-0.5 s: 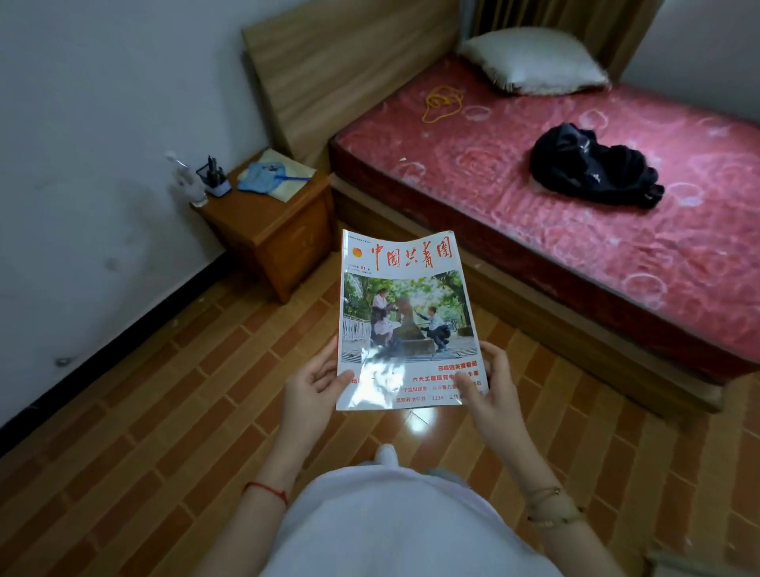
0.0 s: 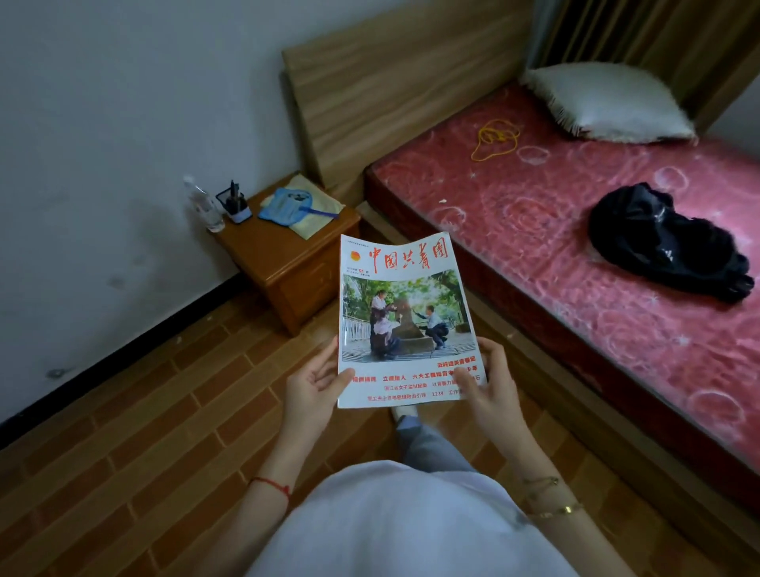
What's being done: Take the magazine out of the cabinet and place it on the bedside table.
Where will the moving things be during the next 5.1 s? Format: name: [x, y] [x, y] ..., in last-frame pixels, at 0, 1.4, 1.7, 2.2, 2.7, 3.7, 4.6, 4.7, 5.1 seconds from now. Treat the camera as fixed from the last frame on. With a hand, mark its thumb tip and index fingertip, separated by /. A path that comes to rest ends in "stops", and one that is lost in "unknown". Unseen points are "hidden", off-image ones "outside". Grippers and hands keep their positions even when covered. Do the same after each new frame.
magazine with red Chinese title: [407, 321] [243, 184] [246, 210] [258, 233] [251, 228] [251, 228] [251, 228] [251, 228] hidden
left hand: [353, 377]/[338, 339] [229, 213]/[214, 211] [237, 239]/[225, 235] [250, 262]/[239, 255] [245, 255]/[236, 253] [175, 155]/[162, 150] [117, 319]/[85, 327] [110, 375]/[75, 388] outside
right hand: [458, 372]/[469, 346] [282, 193]/[281, 179] [283, 217]/[280, 204] [293, 240]/[291, 232] [298, 221]/[296, 216] [260, 118]/[251, 108] [136, 223]/[108, 224] [110, 260]/[82, 266] [25, 508]/outside

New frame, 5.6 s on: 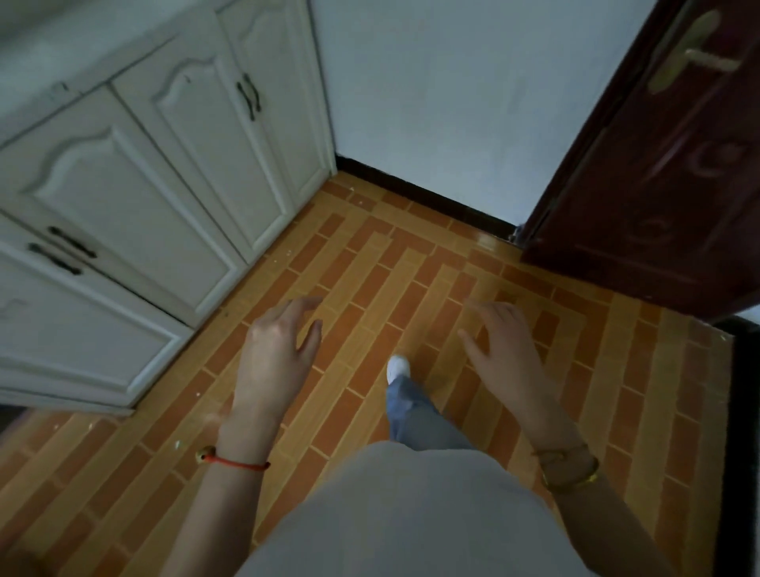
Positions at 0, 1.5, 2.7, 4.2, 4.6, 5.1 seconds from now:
left hand: [318, 323]/[318, 303] outside outside outside outside outside
right hand: [464, 328]/[469, 299] outside outside outside outside outside

